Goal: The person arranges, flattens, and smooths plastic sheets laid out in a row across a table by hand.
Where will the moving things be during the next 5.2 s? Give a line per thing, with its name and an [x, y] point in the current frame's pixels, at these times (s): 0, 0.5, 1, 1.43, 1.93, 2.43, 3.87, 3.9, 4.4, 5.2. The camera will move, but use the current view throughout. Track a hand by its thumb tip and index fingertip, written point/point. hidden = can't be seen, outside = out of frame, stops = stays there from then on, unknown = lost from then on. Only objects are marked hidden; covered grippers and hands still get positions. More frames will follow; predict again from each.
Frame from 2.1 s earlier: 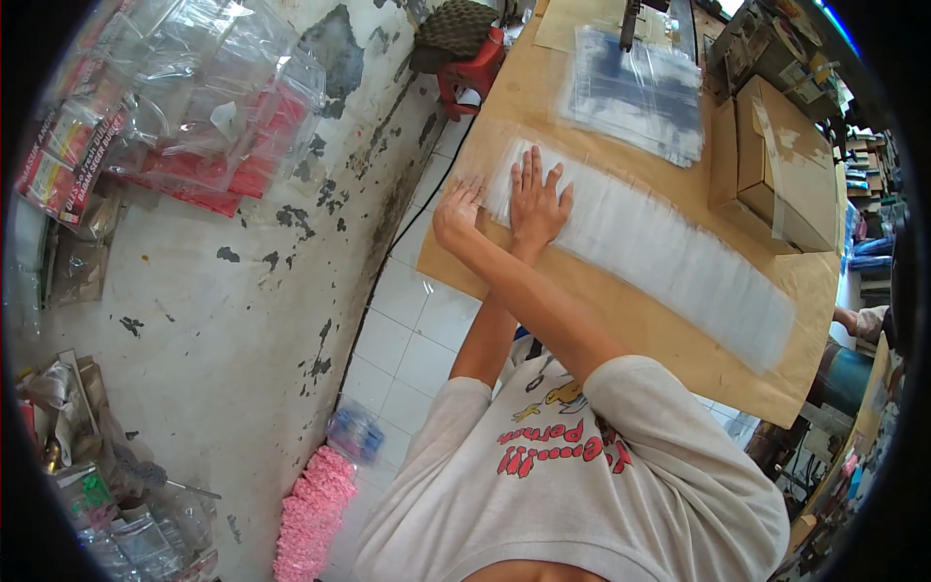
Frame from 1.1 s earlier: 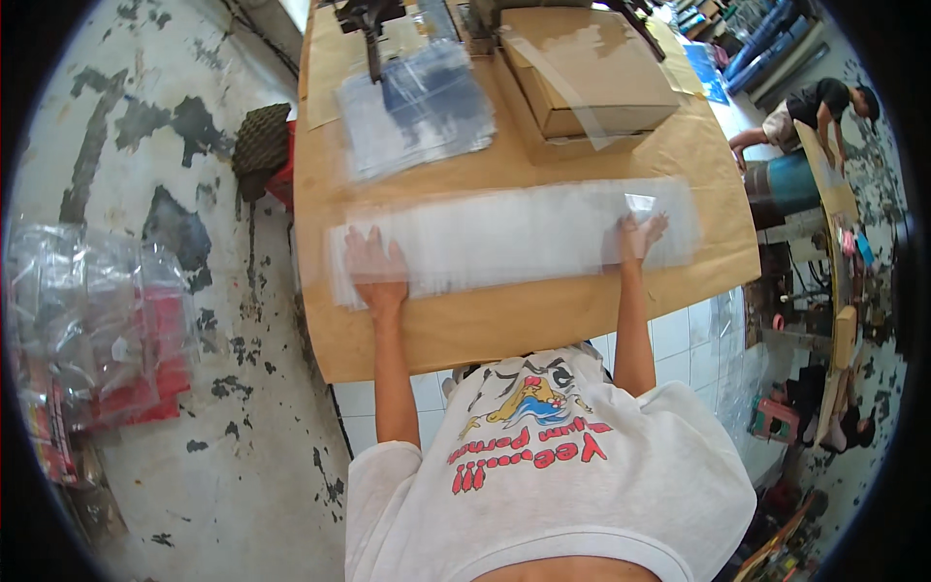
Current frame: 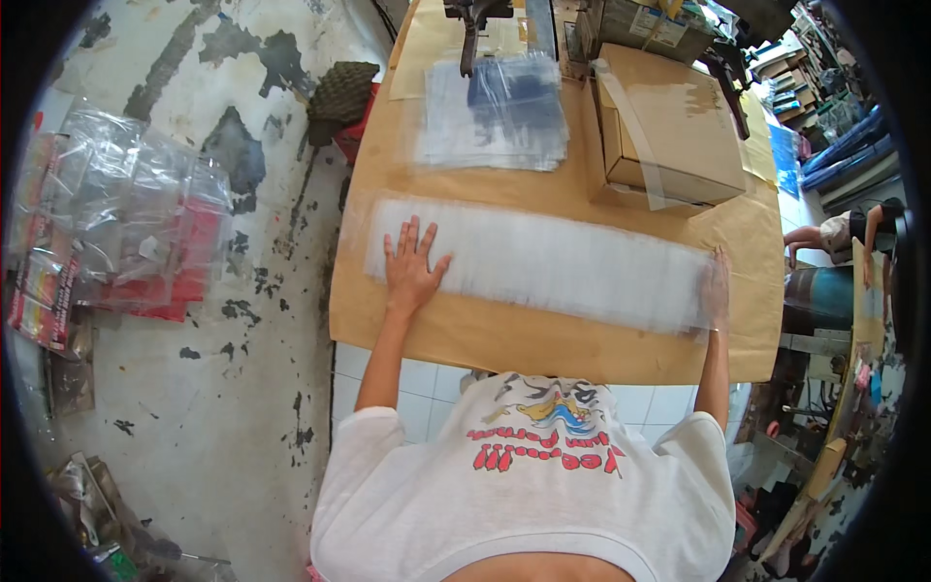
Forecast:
row of overlapping clear plastic sheets: [553, 263] [536, 260] [537, 259] [539, 264] [572, 267] [560, 268] [530, 257] [531, 258] [560, 268] [559, 269]
left hand: [450, 258]/[433, 224] [454, 253]/[434, 223] [458, 248]/[430, 217] [455, 249]/[428, 219] [437, 249]/[418, 221] [417, 291]/[422, 274] [489, 244]/[474, 215] [489, 244]/[474, 215] [479, 247]/[462, 218] [433, 262]/[417, 240]
right hand: [707, 267]/[717, 248] [454, 345]/[444, 325] [346, 256]/[353, 227] [528, 215]/[549, 183] [722, 285]/[741, 271] [706, 286]/[727, 278] [338, 232]/[351, 202] [343, 223]/[355, 189] [708, 294]/[736, 285] [697, 297]/[717, 269]

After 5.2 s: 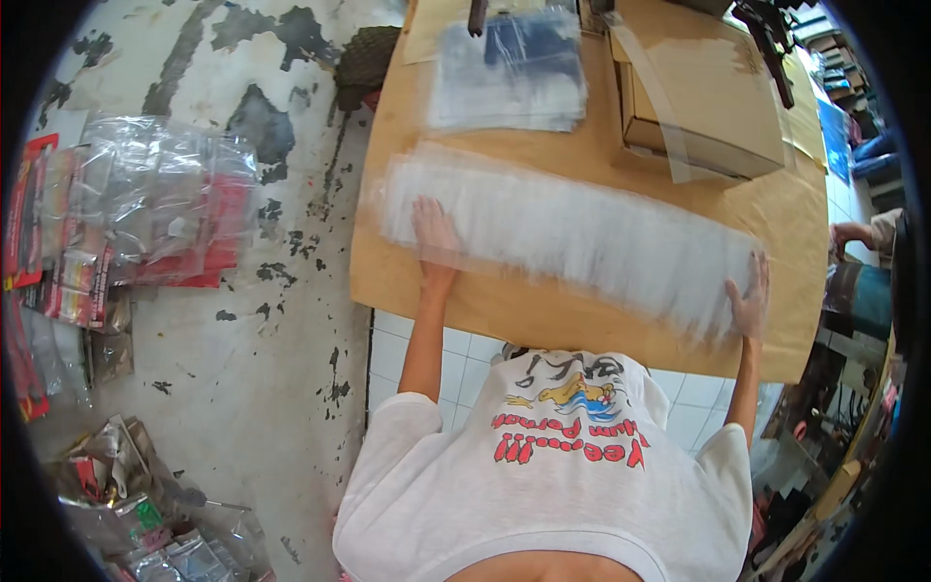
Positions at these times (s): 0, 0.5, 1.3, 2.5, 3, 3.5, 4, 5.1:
row of overlapping clear plastic sheets: [579, 236] [575, 231] [553, 223] [563, 220] [571, 223] [569, 229] [581, 232] [584, 239]
left hand: [451, 224]/[435, 201] [458, 228]/[444, 230] [526, 218]/[505, 183] [474, 183]/[441, 166] [462, 189]/[435, 173] [444, 201]/[422, 182] [445, 200]/[423, 183] [415, 202]/[395, 180]

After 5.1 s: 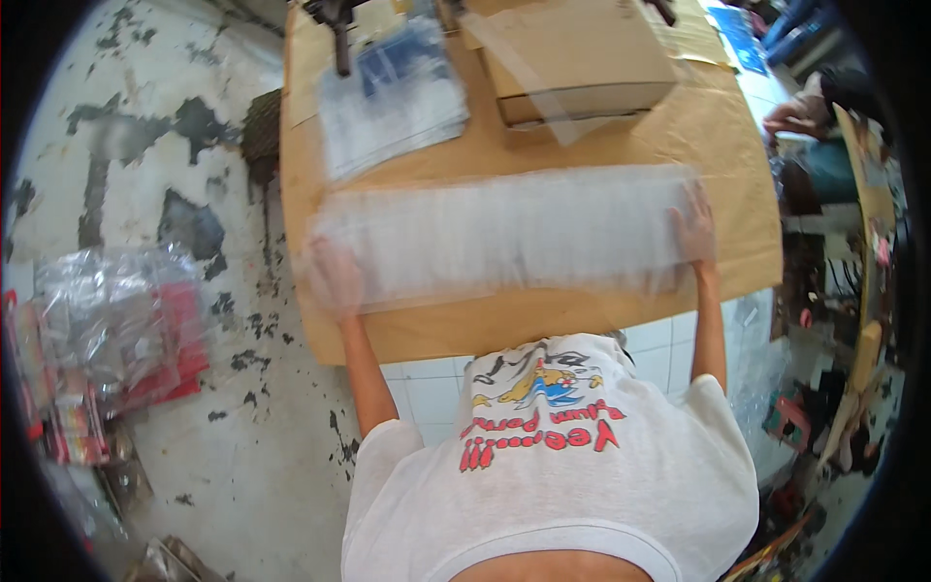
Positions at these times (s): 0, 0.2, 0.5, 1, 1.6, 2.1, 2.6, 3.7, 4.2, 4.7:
row of overlapping clear plastic sheets: [512, 233] [506, 235] [507, 232] [489, 224] [470, 235] [491, 232] [520, 229] [483, 230] [482, 255] [471, 254]
left hand: [346, 254]/[321, 239] [374, 307]/[355, 279] [465, 304]/[440, 268] [570, 282]/[571, 236] [495, 280]/[468, 234] [490, 283]/[475, 232] [613, 273]/[613, 228] [399, 235]/[362, 218] [405, 253]/[375, 240] [386, 258]/[367, 241]
right hand: [675, 211]/[685, 185] [679, 215]/[687, 188] [681, 211]/[687, 185] [659, 288]/[656, 271] [375, 206]/[378, 181] [523, 194]/[525, 167] [611, 187]/[619, 162] [591, 185]/[599, 161] [493, 222]/[487, 207] [334, 334]/[324, 309]

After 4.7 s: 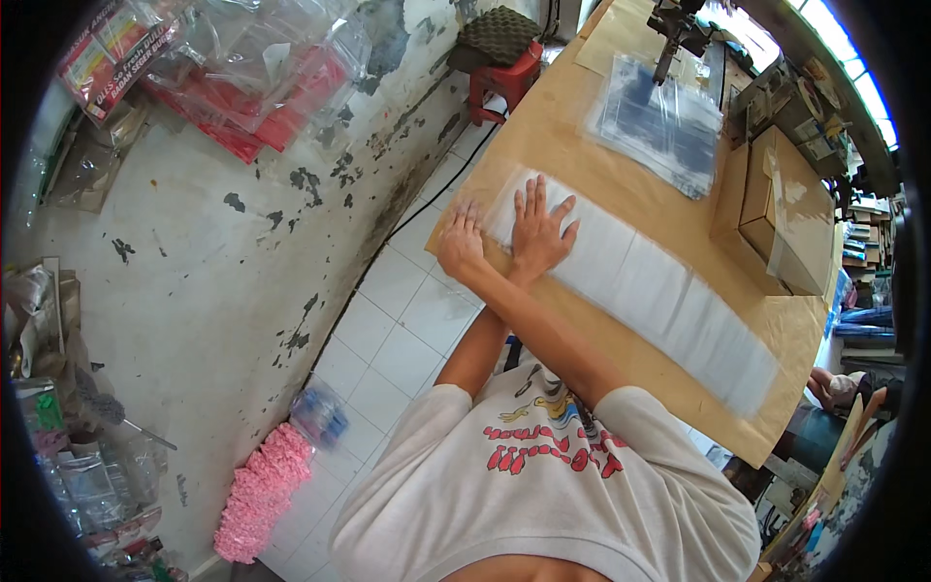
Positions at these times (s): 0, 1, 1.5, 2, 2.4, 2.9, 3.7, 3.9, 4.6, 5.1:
row of overlapping clear plastic sheets: [637, 281] [646, 293] [648, 293] [640, 288] [646, 293] [655, 293] [666, 308] [661, 305] [644, 293] [642, 291]
left hand: [577, 223]/[572, 196] [569, 227]/[563, 202] [570, 224]/[563, 200] [573, 222]/[565, 190] [571, 223]/[568, 194] [564, 220]/[550, 185] [548, 219]/[540, 185] [537, 213]/[530, 184] [527, 279]/[518, 279] [592, 264]/[576, 227]
right hand: [446, 235]/[456, 207] [652, 247]/[668, 221] [670, 233]/[675, 213] [568, 193]/[582, 171] [658, 170]/[688, 158] [777, 356]/[789, 342] [762, 383]/[768, 380] [758, 384]/[766, 382] [750, 379]/[761, 376] [736, 403]/[747, 395]

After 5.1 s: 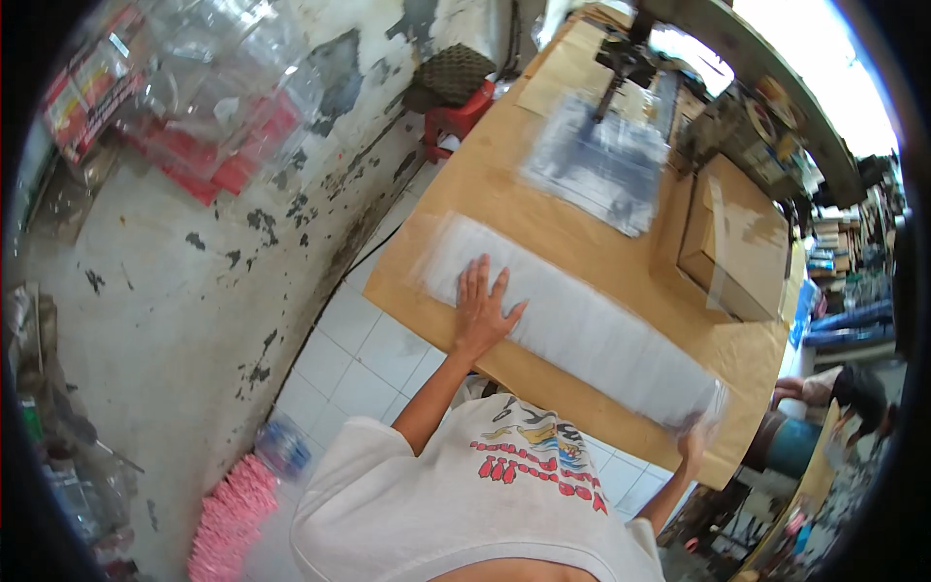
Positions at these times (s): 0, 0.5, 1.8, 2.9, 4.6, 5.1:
row of overlapping clear plastic sheets: [579, 324] [572, 317] [587, 334] [594, 337] [594, 329] [581, 327]
left hand: [521, 304]/[504, 269] [489, 263]/[478, 244] [481, 257]/[476, 229] [456, 247]/[451, 230] [509, 269]/[497, 237] [504, 271]/[491, 238]
right hand: [691, 423]/[702, 414] [391, 336]/[386, 309] [591, 237]/[602, 220] [695, 404]/[712, 396] [407, 307]/[404, 288] [394, 245]/[413, 219]

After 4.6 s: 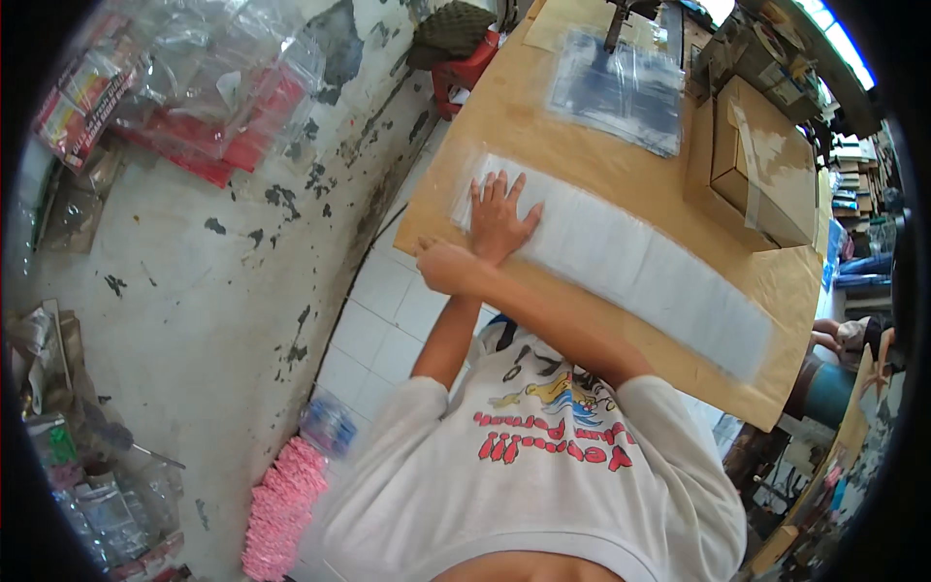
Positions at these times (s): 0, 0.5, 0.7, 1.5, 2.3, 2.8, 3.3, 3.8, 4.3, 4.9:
row of overlapping clear plastic sheets: [618, 258] [604, 257] [614, 256] [621, 265] [615, 266] [604, 262] [600, 255] [595, 253] [609, 256] [629, 263]
left hand: [521, 212]/[502, 182] [517, 214]/[497, 185] [518, 213]/[498, 184] [489, 212]/[476, 186] [478, 226]/[477, 196] [507, 244]/[493, 229] [541, 240]/[532, 207] [528, 228]/[525, 209] [525, 216]/[523, 194] [509, 218]/[506, 195]
right hand: [428, 269]/[422, 251] [404, 213]/[418, 183] [420, 178]/[441, 149] [760, 302]/[775, 286] [730, 299]/[745, 282] [734, 301]/[748, 284] [683, 417]/[683, 405] [408, 290]/[403, 267] [421, 184]/[431, 154] [773, 297]/[797, 285]

